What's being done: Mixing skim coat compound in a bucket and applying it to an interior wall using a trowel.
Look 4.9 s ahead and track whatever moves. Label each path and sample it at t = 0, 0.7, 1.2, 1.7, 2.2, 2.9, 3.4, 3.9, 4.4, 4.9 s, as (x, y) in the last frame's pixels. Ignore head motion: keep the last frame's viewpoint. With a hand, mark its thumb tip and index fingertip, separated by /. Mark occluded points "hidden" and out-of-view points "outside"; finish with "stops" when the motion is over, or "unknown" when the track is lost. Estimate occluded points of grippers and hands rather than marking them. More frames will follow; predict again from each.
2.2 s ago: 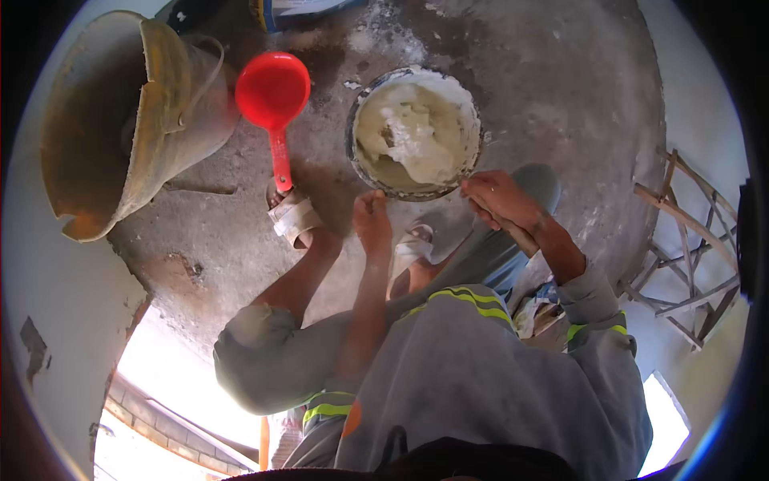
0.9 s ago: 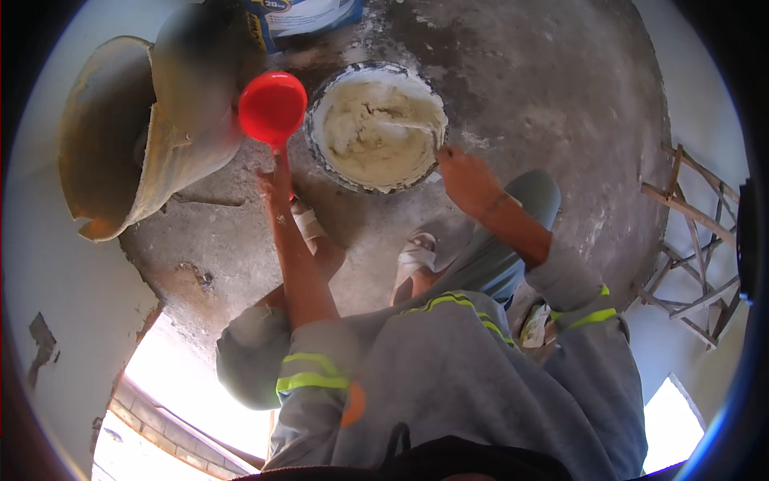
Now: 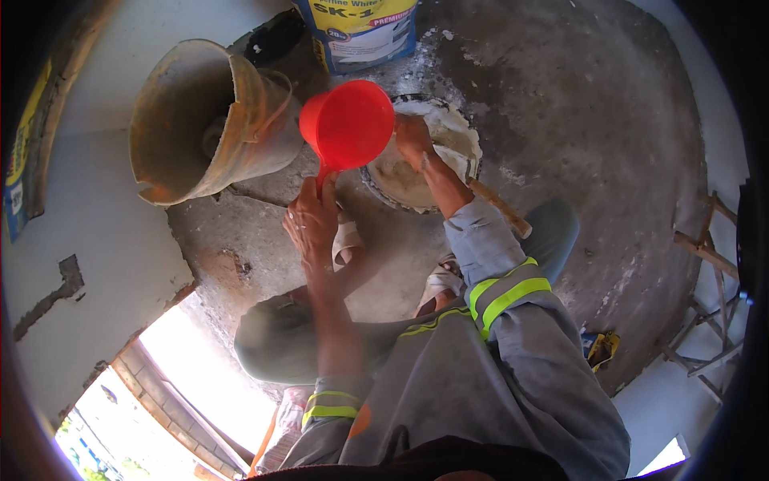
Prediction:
red plastic water dipper: (346, 130) (325, 106) (324, 117) stops
wooden-handled trowel: (469, 182) (467, 179) (472, 158) (438, 173) (486, 154) (469, 113) (460, 200) (438, 184) (492, 170) (466, 125)
black mixing bucket of skim coat: (423, 156) (423, 156) (420, 154) (421, 154) (443, 149) (428, 148) (427, 151) (427, 153) (435, 148) (432, 144)
left hand: (331, 177)/(323, 197) (320, 134)/(327, 143) (363, 176)/(360, 166) (366, 170)/(361, 165) (394, 155)/(393, 147) (371, 152)/(371, 146) (369, 151)/(368, 145) (366, 156)/(365, 151) (379, 138)/(377, 133) (375, 132)/(374, 127)
right hand: (389, 124)/(389, 122) (469, 199)/(478, 192) (474, 173)/(473, 166) (450, 198)/(447, 186) (502, 176)/(500, 164) (489, 121)/(479, 116) (449, 207)/(460, 214) (458, 184)/(442, 196) (496, 191)/(504, 185) (462, 139)/(470, 132)

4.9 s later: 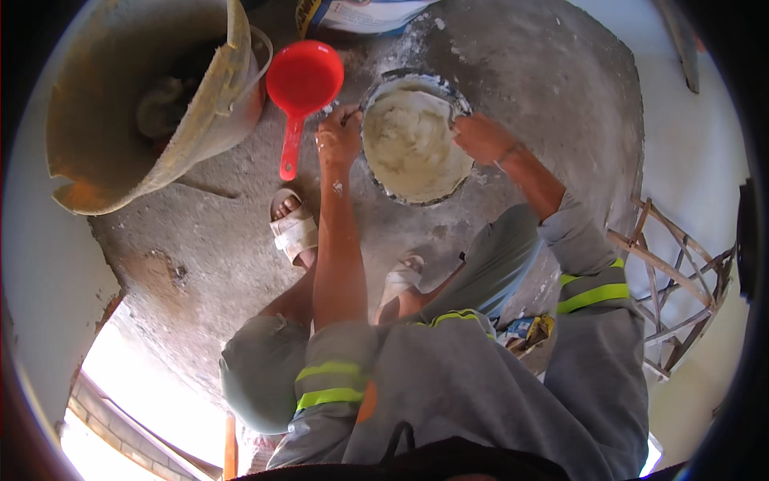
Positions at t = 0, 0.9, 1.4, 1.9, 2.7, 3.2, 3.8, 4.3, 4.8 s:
wooden-handled trowel: (454, 123) (445, 151) (439, 197) (480, 183) (418, 167) (450, 186) (462, 128) (453, 153) (450, 160)
black mixing bucket of skim coat: (416, 137) (422, 140) (410, 142) (414, 141) (413, 140) (412, 141) (409, 143) (419, 161) (416, 165)
left hand: (358, 115)/(355, 108) (363, 122)/(359, 118) (347, 125)/(345, 120) (349, 125)/(347, 122) (352, 127)/(348, 123) (349, 127)/(346, 122) (347, 129)/(345, 124) (364, 126)/(362, 124) (362, 134)/(359, 134)
right hand: (455, 139)/(463, 132) (438, 172)/(447, 167) (447, 221)/(451, 211) (481, 202)/(484, 200) (435, 207)/(433, 184) (453, 202)/(455, 194) (470, 152)/(472, 142) (476, 165)/(476, 165) (471, 178)/(472, 178)

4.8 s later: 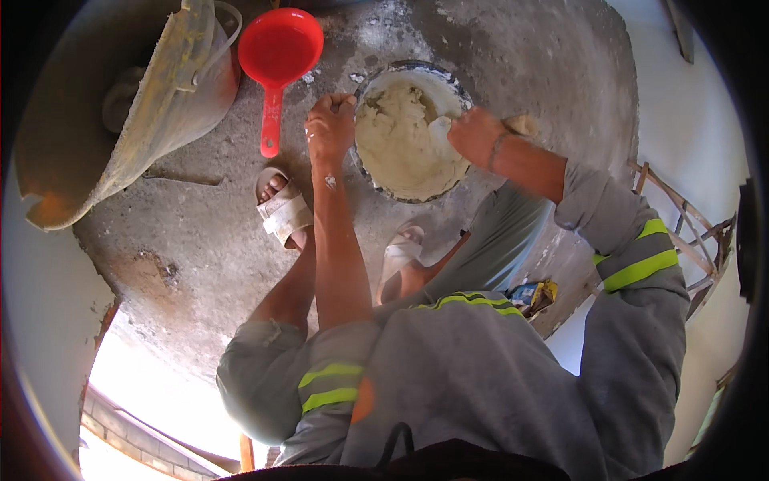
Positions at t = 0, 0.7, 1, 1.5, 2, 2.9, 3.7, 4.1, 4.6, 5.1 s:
red plastic water dipper: (280, 58) (280, 58) (280, 58) (280, 58) (280, 58) (286, 56) (318, 60) (408, 93) (294, 43) (267, 68)
wooden-handled trowel: (447, 125) (450, 119) (447, 127) (455, 179) (424, 188) (464, 194) (417, 147) (422, 175) (422, 175) (476, 161)
left hand: (351, 102)/(347, 102) (349, 143)/(349, 143) (353, 145)/(348, 141) (358, 149)/(352, 153) (350, 148)/(349, 153) (272, 105)/(258, 109) (302, 108)/(278, 133) (363, 136)/(325, 138) (281, 78)/(279, 99) (266, 106)/(252, 107)
right hand: (471, 144)/(471, 143) (467, 141)/(464, 138) (470, 145)/(469, 140) (465, 195)/(473, 187) (425, 193)/(429, 206) (479, 200)/(472, 218) (424, 143)/(420, 162) (416, 115)/(412, 117) (433, 175)/(436, 172) (491, 188)/(491, 174)

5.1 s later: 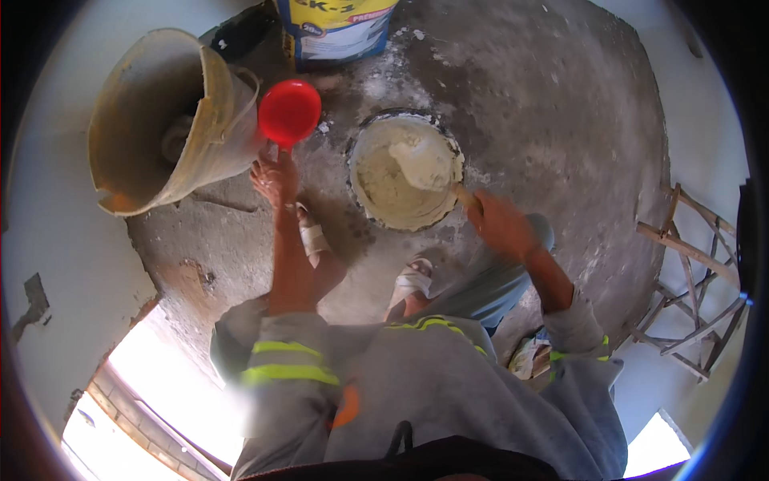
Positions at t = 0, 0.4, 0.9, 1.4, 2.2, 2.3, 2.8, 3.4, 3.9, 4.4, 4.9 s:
wooden-handled trowel: (455, 189) (431, 146) (455, 189) (450, 138) (453, 212) (444, 222) (441, 222) (427, 178) (453, 212) (458, 183) (433, 192)
black mixing bucket of skim coat: (405, 170) (405, 169) (408, 169) (422, 164) (415, 176) (417, 176) (402, 173) (399, 177) (396, 174) (399, 168) (403, 165)
left hand: (291, 149)/(281, 149) (350, 160)/(349, 155) (349, 162)/(349, 158) (376, 144)/(374, 139) (369, 143)/(369, 139) (369, 145)/(368, 141) (334, 178)/(335, 178) (355, 218)/(357, 219) (354, 217)/(355, 218) (356, 207)/(356, 209) (361, 202)/(360, 204)
right hand: (471, 213)/(476, 201) (440, 165)/(442, 153) (473, 222)/(469, 198) (468, 164)/(467, 157) (473, 235)/(472, 235) (459, 243)/(455, 243) (443, 249)/(441, 245) (432, 206)/(433, 199) (467, 253)/(462, 233) (470, 218)/(466, 199) (444, 223)/(441, 208)

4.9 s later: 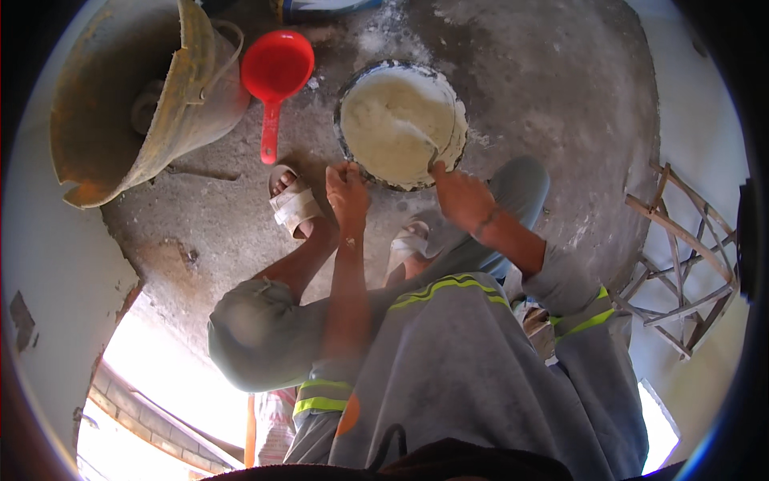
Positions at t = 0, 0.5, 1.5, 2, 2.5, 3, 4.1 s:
wooden-handled trowel: (434, 155) (421, 89) (439, 169) (418, 188) (424, 157) (462, 160) (412, 153)
right hand: (446, 189)/(442, 172) (445, 113)/(444, 106) (447, 183)/(456, 181) (436, 189)/(421, 201) (443, 167)/(430, 181) (472, 174)/(476, 169) (424, 191)/(424, 172)

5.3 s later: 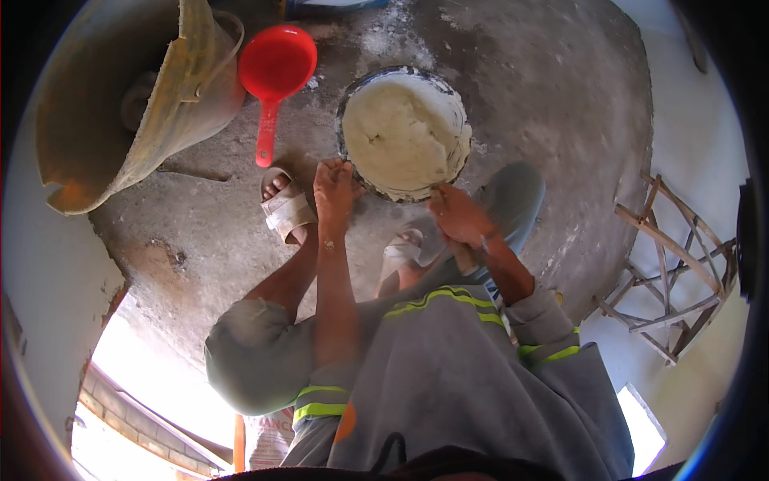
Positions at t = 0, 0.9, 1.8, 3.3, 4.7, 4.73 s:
wooden-handled trowel: (433, 192) (419, 146) (458, 146) (434, 187) (480, 229) (480, 229)
black mixing bucket of skim coat: (402, 133) (402, 133) (406, 134) (402, 136) (414, 163) (413, 167)
left hand: (349, 166)/(345, 164) (346, 163)/(342, 162) (350, 165)/(346, 164) (347, 166)/(345, 166) (331, 184)/(328, 187) (324, 186)/(319, 188)
right hand: (431, 203)/(432, 194) (423, 190)/(427, 173) (450, 180)/(456, 164) (430, 204)/(431, 190) (461, 107)/(453, 105) (464, 110)/(454, 107)

